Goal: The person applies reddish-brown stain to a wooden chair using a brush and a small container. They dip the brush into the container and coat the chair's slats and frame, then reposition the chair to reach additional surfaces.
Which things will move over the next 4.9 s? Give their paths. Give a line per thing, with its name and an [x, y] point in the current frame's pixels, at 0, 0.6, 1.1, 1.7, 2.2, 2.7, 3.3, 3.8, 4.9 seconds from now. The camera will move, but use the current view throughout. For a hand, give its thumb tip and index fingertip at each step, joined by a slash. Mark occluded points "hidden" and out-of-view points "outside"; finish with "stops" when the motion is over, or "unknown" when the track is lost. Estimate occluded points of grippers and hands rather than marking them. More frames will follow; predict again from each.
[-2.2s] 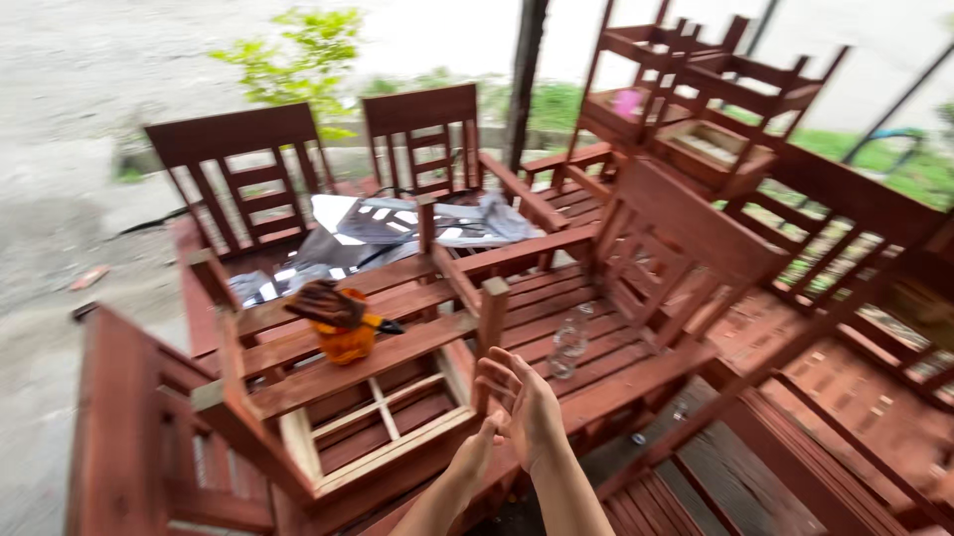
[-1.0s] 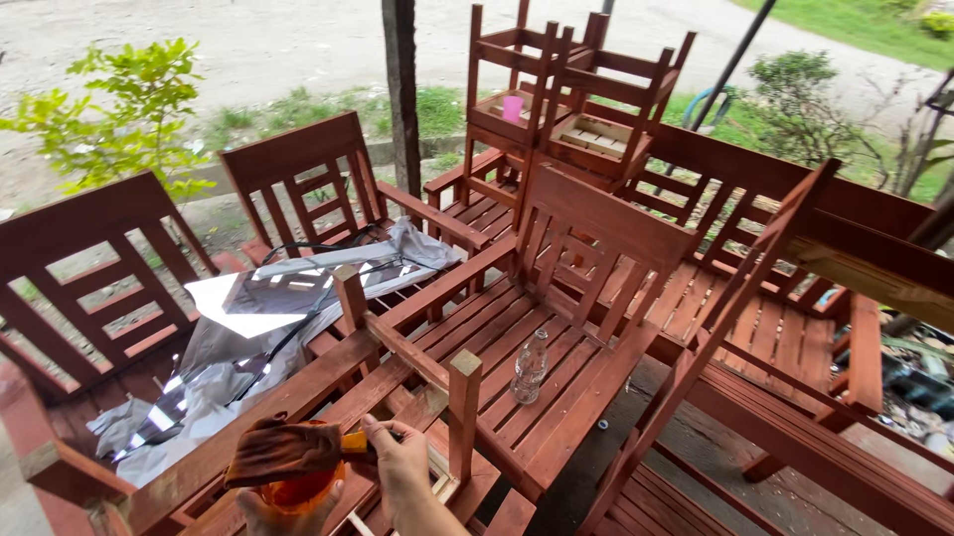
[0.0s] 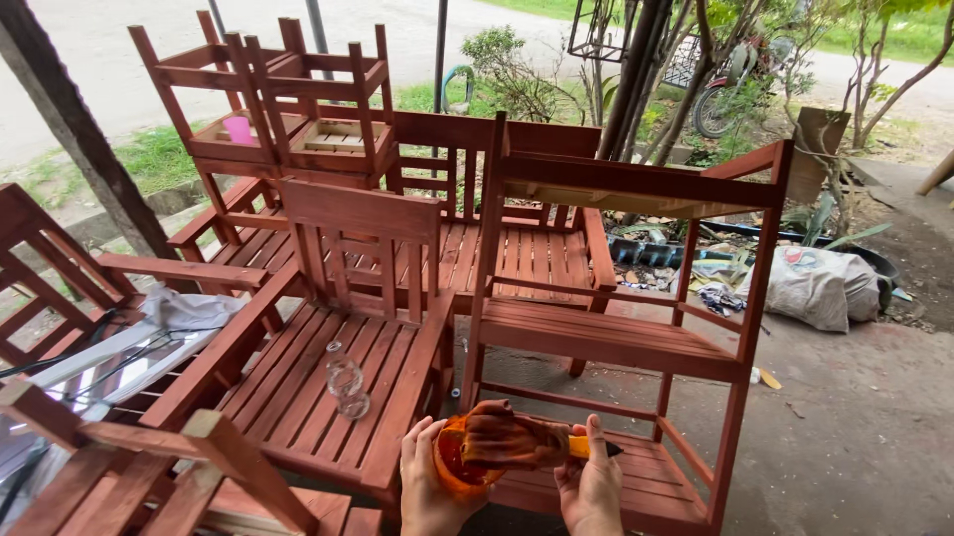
orange plastic stain cup: [465, 459] [552, 411] [543, 362] [506, 305] [507, 281] [503, 265] [546, 244] [547, 254] [478, 266]
yellow-handled brush wrapped in a rag: [531, 442] [619, 395] [615, 338] [538, 277] [546, 261] [571, 247] [619, 192] [701, 199] [556, 176]
left hand: [487, 484]/[440, 418] [570, 432]/[525, 375] [559, 381]/[518, 333] [515, 324]/[490, 283] [518, 303]/[491, 261] [518, 287]/[477, 254] [559, 268]/[522, 231] [560, 280]/[522, 242] [495, 286]/[453, 257]
right hand: [593, 418]/[580, 432] [617, 392]/[616, 387] [585, 362]/[590, 338] [520, 310]/[523, 292] [527, 290]/[530, 273] [557, 270]/[560, 255] [613, 207]/[626, 200] [701, 207]/[715, 199] [545, 193]/[551, 181]

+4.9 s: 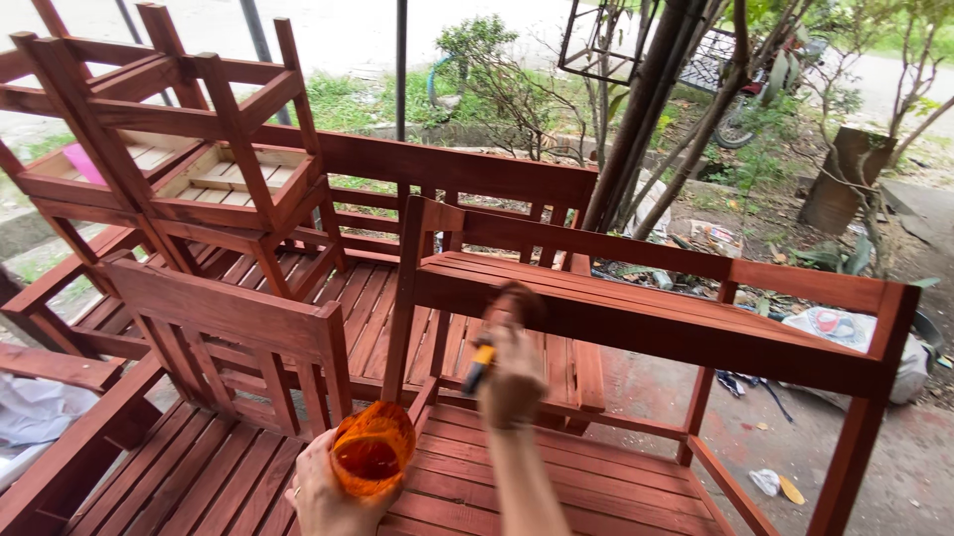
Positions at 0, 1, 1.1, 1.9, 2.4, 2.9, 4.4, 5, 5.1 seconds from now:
orange plastic stain cup: [371, 451] [347, 464] [351, 461] [336, 463] [321, 465] [322, 461] [326, 487] [477, 452] [518, 442]
yellow-handled brush wrapped in a rag: [496, 333] [402, 317] [446, 330] [410, 251] [403, 343] [394, 379] [458, 416] [596, 321] [648, 333]
left hand: [401, 476]/[335, 426] [381, 485]/[305, 436] [384, 484]/[312, 434] [370, 485]/[294, 440] [360, 487]/[279, 439] [355, 488]/[276, 439] [363, 523]/[285, 456] [509, 491]/[446, 419] [548, 481]/[487, 409]
right hand: [490, 327]/[500, 311] [391, 319]/[404, 298] [435, 326]/[444, 312] [402, 234]/[399, 216] [383, 326]/[391, 331] [390, 364]/[380, 365] [442, 406]/[450, 393] [588, 311]/[603, 293] [643, 327]/[659, 311]

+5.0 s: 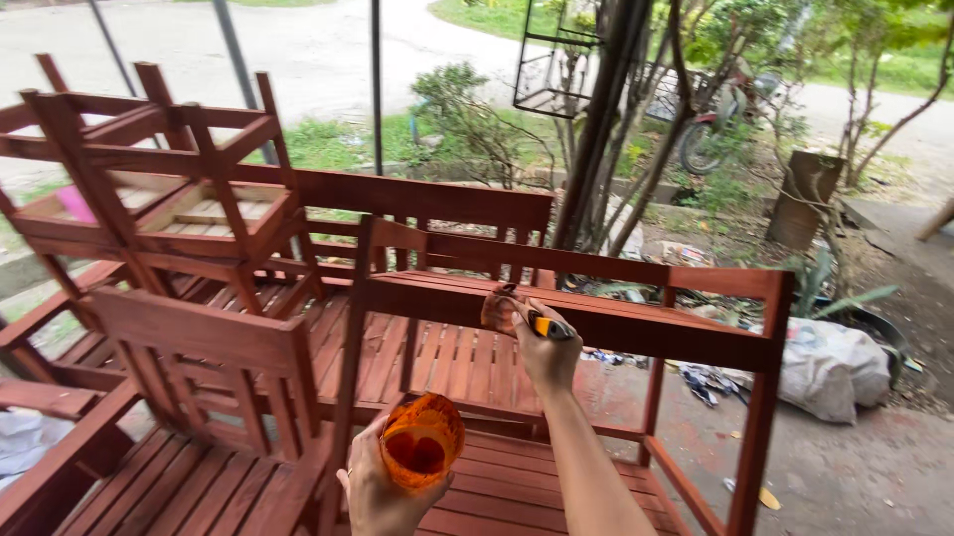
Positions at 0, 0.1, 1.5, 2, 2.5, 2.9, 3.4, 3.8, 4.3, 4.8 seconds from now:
orange plastic stain cup: [420, 441] [459, 431] [633, 473] outside outside outside outside outside outside outside
yellow-handled brush wrapped in a rag: [525, 317] [573, 327] [766, 475] outside outside outside outside outside outside [802, 391]
left hand: [450, 476]/[392, 411] [487, 465]/[429, 402] [654, 518]/[607, 434] outside/[567, 514] outside outside/[553, 530] outside outside/[586, 533] outside outside
right hand: [516, 309]/[530, 293] [567, 322]/[582, 307] [779, 496]/[764, 453] outside outside outside outside outside outside [800, 398]/[790, 383]

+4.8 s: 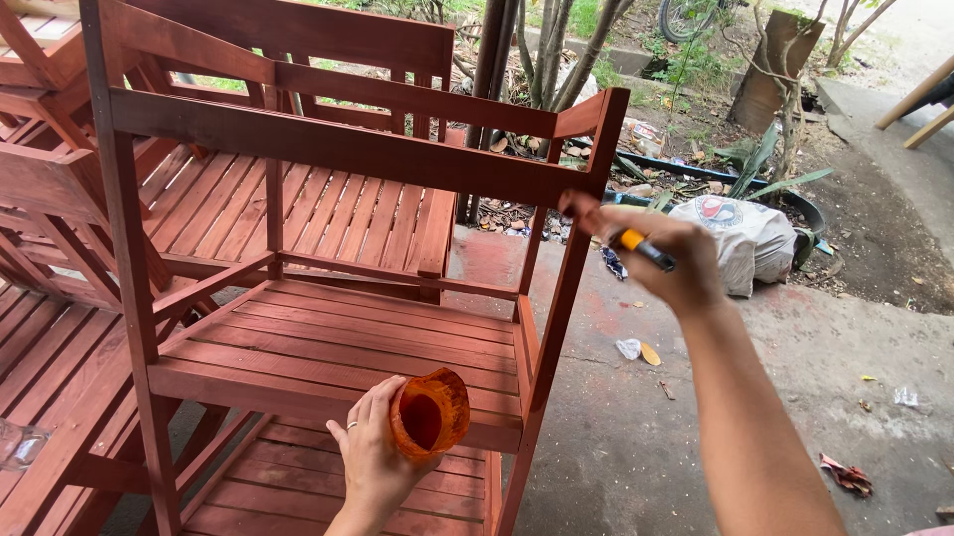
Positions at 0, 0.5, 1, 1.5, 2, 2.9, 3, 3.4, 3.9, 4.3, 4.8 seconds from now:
orange plastic stain cup: [429, 415] [441, 409] [447, 416] [442, 410] [444, 411] [356, 404] [330, 398] [223, 363] [196, 354] [149, 340] [78, 344]
yellow-handled brush wrapped in a rag: [614, 231] [570, 354] [523, 456] [599, 222] [554, 433] [482, 405] [451, 385] [241, 366] [199, 367] [269, 312] [232, 225]
left hand: [444, 451]/[400, 376] [455, 444]/[414, 368] [464, 451]/[422, 380] [458, 447]/[414, 374] [461, 448]/[416, 374] [372, 439]/[321, 371] [348, 428]/[296, 362] [252, 395]/[189, 324] [208, 367]/[165, 313] [182, 364]/[106, 317] [115, 361]/[25, 319]
right hand: [611, 238]/[606, 223] [582, 343]/[567, 330] [539, 470]/[518, 434] [611, 212]/[597, 195] [551, 428]/[543, 410] [467, 404]/[480, 385] [438, 389]/[450, 363] [214, 375]/[221, 340] [171, 374]/[186, 339] [260, 304]/[275, 291] [232, 215]/[239, 226]

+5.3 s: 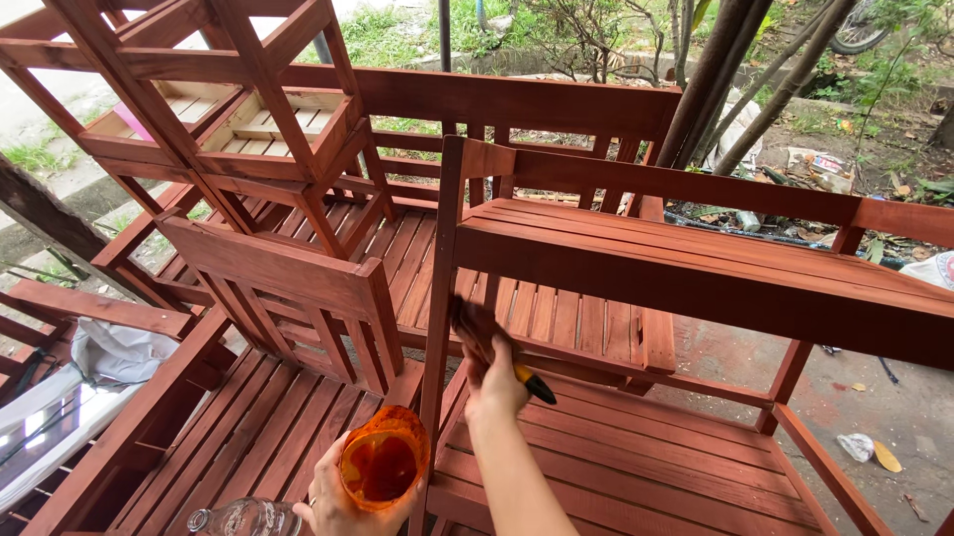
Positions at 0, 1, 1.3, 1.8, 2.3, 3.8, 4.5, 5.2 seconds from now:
orange plastic stain cup: [383, 459] [380, 462] [380, 457] [384, 452] [371, 464] [359, 487] [417, 469] [578, 482]
yellow-handled brush wrapped in a rag: [498, 348] [489, 457] [510, 314] [517, 315] [485, 457] [493, 445] [493, 479] outside
left hand: [417, 481]/[346, 433] [416, 488]/[345, 439] [416, 487]/[345, 438] [419, 476]/[346, 427] [409, 484]/[334, 443] [393, 516]/[322, 460] [440, 505]/[381, 438] [590, 526]/[557, 425]
right hand: [498, 337]/[499, 352] [480, 439]/[484, 451] [503, 313]/[505, 316] [513, 302]/[514, 308] [476, 444]/[478, 447] [478, 436]/[483, 442] [470, 463]/[471, 461] outside/[678, 499]

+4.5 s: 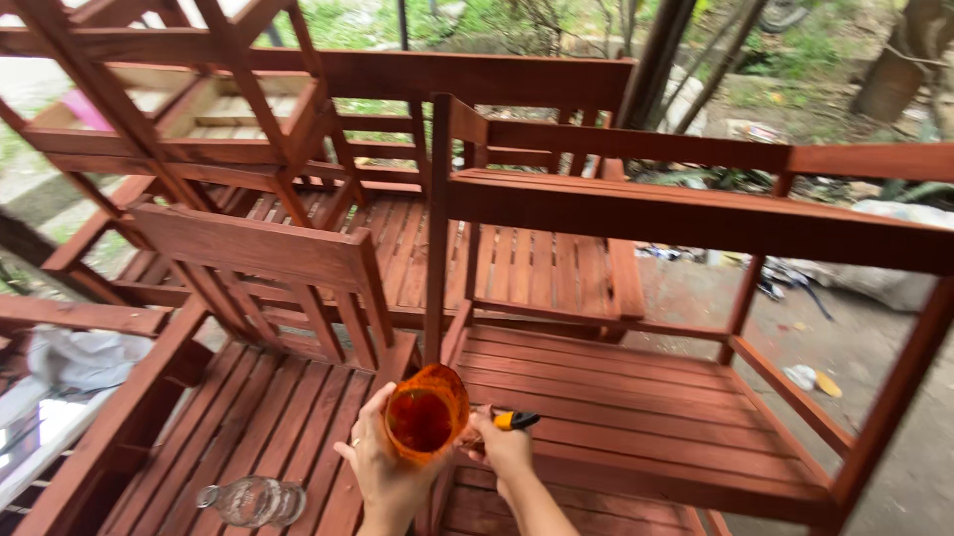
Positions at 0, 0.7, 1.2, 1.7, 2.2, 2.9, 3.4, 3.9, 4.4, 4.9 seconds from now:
orange plastic stain cup: [425, 412] [573, 403] [668, 417] [683, 396] [694, 407] [694, 405] [696, 416] [671, 421] [688, 431] [688, 436]
yellow-handled brush wrapped in a rag: [492, 424] [686, 425] [726, 435] [823, 442] [890, 340] [865, 396] [886, 355] [854, 428] [806, 494] [807, 483]
left hand: [450, 442]/[388, 387] [586, 441]/[550, 355] [671, 445]/[648, 369] [687, 431]/[661, 350] [696, 447]/[666, 359] [696, 446]/[667, 362] [706, 456]/[668, 372] [680, 463]/[643, 377] [696, 474]/[658, 386] [695, 481]/[662, 392]
right hand: [470, 412]/[470, 411] [673, 433]/[660, 396] [701, 436]/[689, 410] [820, 450]/[790, 415] [884, 339]/[869, 325] [867, 395]/[855, 372] [900, 364]/[881, 341] [870, 450]/[850, 411] [837, 533]/[806, 475] [815, 515]/[796, 469]

